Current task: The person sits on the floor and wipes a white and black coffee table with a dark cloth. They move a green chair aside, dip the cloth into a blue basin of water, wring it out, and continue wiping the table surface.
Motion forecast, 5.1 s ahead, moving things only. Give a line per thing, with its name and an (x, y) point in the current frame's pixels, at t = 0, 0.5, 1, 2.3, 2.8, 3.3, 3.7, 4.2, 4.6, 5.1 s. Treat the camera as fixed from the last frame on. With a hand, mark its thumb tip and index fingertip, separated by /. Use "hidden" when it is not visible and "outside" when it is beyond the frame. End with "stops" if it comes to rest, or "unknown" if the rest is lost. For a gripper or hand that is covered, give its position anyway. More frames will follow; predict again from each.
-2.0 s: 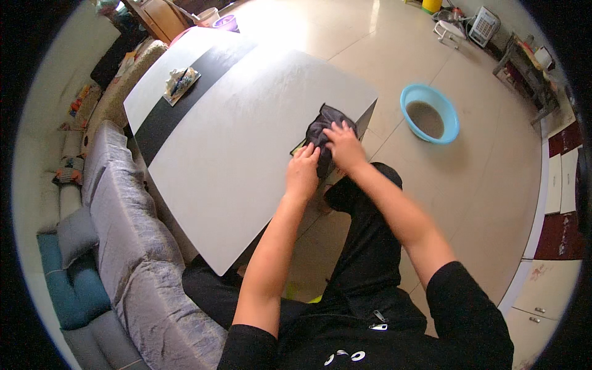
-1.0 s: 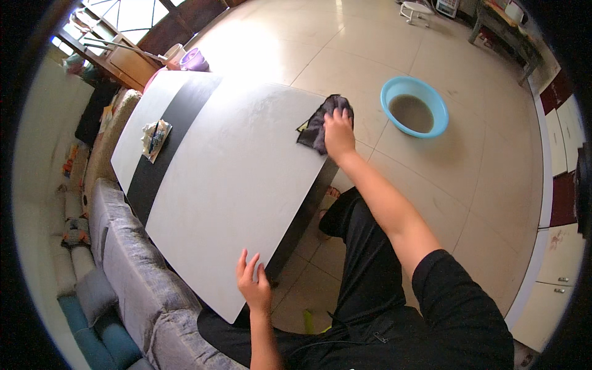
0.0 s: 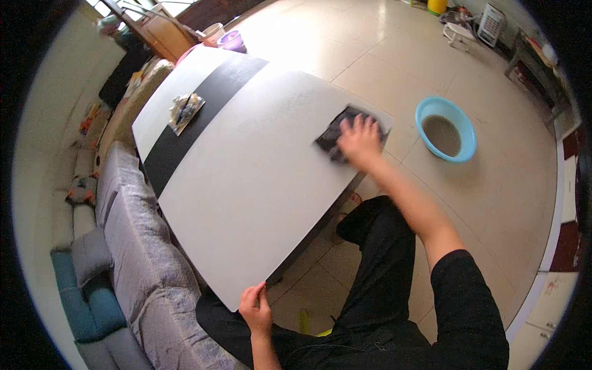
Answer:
dark gray cleaning cloth: (347, 132) (250, 224) (325, 105) (194, 246) (214, 133) (196, 238) (281, 178) (236, 273) (237, 192) (322, 178)
left hand: (262, 289)/(262, 285) (257, 300)/(256, 295) (257, 306)/(256, 301) (233, 302)/(233, 294) (242, 298)/(237, 291) (239, 296)/(236, 289) (225, 309)/(220, 299) (214, 305)/(206, 294) (228, 316)/(220, 305) (244, 305)/(240, 295)
right hand: (341, 141)/(346, 122) (263, 236)/(243, 235) (311, 108)/(324, 86) (198, 257)/(186, 249) (201, 140)/(206, 123) (203, 250)/(188, 239) (281, 184)/(273, 165) (245, 292)/(228, 283) (231, 199)/(226, 184) (326, 186)/(311, 172)

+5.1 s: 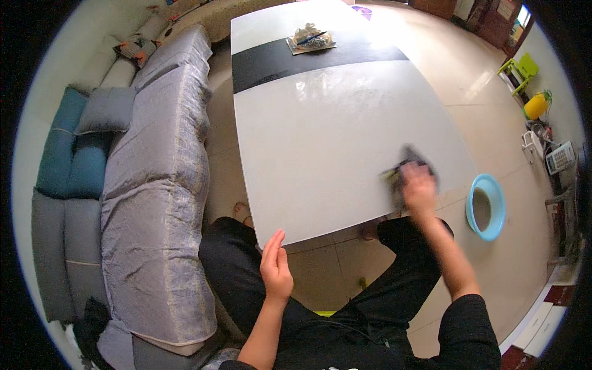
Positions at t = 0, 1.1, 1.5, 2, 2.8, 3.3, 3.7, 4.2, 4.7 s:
dark gray cleaning cloth: (408, 179) (293, 140) (270, 201) (352, 194) (272, 194) (359, 175) (257, 126) (408, 139) (339, 75)
left hand: (281, 248)/(282, 235) (324, 139)/(317, 124) (279, 221)/(287, 199) (370, 217)/(376, 196) (286, 209)/(281, 188) (380, 194)/(385, 175) (274, 127)/(266, 113) (420, 158)/(426, 144) (355, 78)/(353, 68)
right hand: (405, 187)/(404, 168) (389, 221)/(386, 212) (362, 205)/(359, 195) (423, 179)/(422, 169) (443, 190)/(441, 189) (428, 184)/(429, 179) (432, 187)/(431, 183) (437, 189)/(438, 185) (447, 196)/(449, 191)

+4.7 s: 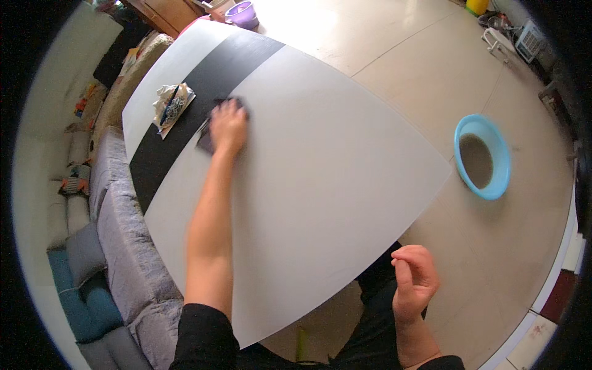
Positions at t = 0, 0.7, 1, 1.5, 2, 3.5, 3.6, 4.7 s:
dark gray cleaning cloth: (222, 124) (267, 247) (203, 269) (232, 198) (240, 281) (225, 299) (238, 300) (308, 269)
left hand: (240, 114)/(233, 102) (288, 265)/(288, 244) (221, 264)/(204, 251) (257, 195)/(245, 177) (266, 291)/(253, 269) (250, 299)/(236, 283) (265, 304)/(253, 287) (331, 287)/(326, 267)
right hand: (397, 260)/(397, 255) (404, 246)/(398, 237) (372, 243)/(366, 235) (350, 246)/(345, 242) (339, 255)/(332, 249) (338, 252)/(332, 247) (338, 253)/(332, 248) (346, 245)/(341, 237)

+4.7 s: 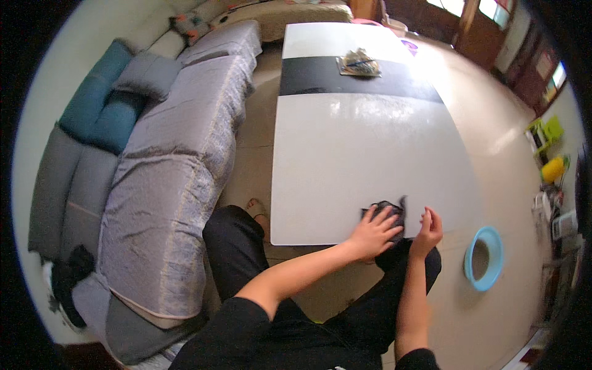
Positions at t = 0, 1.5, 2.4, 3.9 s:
dark gray cleaning cloth: (385, 220) (285, 187) (306, 214) (298, 124)
left hand: (390, 242)/(398, 226) (299, 205)/(296, 186) (318, 232)/(321, 212) (315, 134)/(308, 122)
right hand: (429, 213)/(427, 209) (422, 215)/(420, 211) (424, 223)/(421, 220) (433, 227)/(429, 224)

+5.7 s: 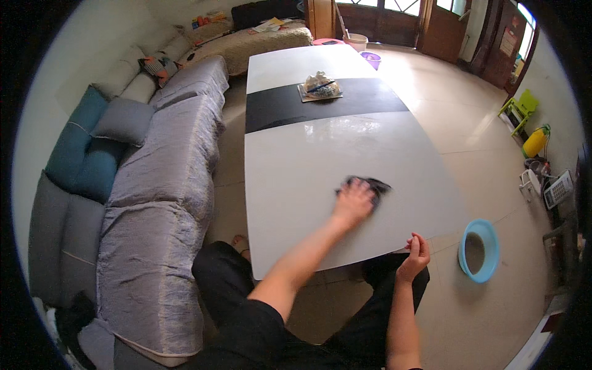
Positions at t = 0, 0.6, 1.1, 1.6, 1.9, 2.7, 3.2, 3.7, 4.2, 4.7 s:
dark gray cleaning cloth: (362, 192) (274, 243) (328, 183) (255, 198) (261, 237) (257, 222) (253, 202) (250, 179) (349, 237) (328, 251)
left hand: (368, 204)/(369, 192) (292, 256)/(289, 237) (348, 193)/(346, 180) (267, 211)/(258, 196) (274, 255)/(266, 237) (265, 230)/(252, 214) (259, 208)/(244, 196) (261, 188)/(247, 174) (359, 257)/(362, 235) (329, 275)/(342, 254)
right hand: (419, 238)/(414, 235) (413, 234)/(409, 230) (419, 240)/(415, 236) (416, 234)/(412, 229) (421, 236)/(417, 230) (409, 229)/(405, 225) (416, 235)/(412, 231) (417, 233)/(412, 229) (418, 238)/(414, 234) (414, 242)/(410, 238)

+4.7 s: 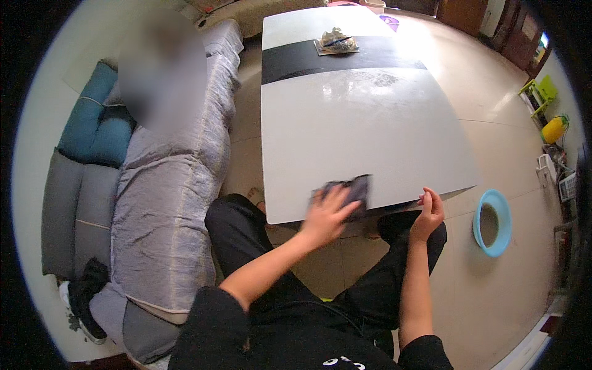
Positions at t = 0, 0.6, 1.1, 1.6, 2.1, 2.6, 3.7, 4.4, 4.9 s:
dark gray cleaning cloth: (342, 198) (368, 166) (365, 178) (371, 174) (271, 143) (376, 182) (324, 110) (277, 156) (275, 135)
left hand: (342, 225)/(356, 202) (386, 187)/(385, 164) (376, 196)/(379, 177) (386, 192)/(387, 173) (284, 153)/(275, 140) (391, 198)/(389, 179) (335, 116)/(331, 105) (286, 170)/(275, 151) (285, 149)/(274, 132)
right hand: (430, 193)/(426, 189) (448, 196)/(444, 190) (444, 195)/(440, 189) (437, 189)/(432, 183) (428, 182)/(424, 177) (420, 190)/(416, 186) (431, 192)/(428, 188) (429, 191)/(425, 184) (426, 186)/(421, 180)

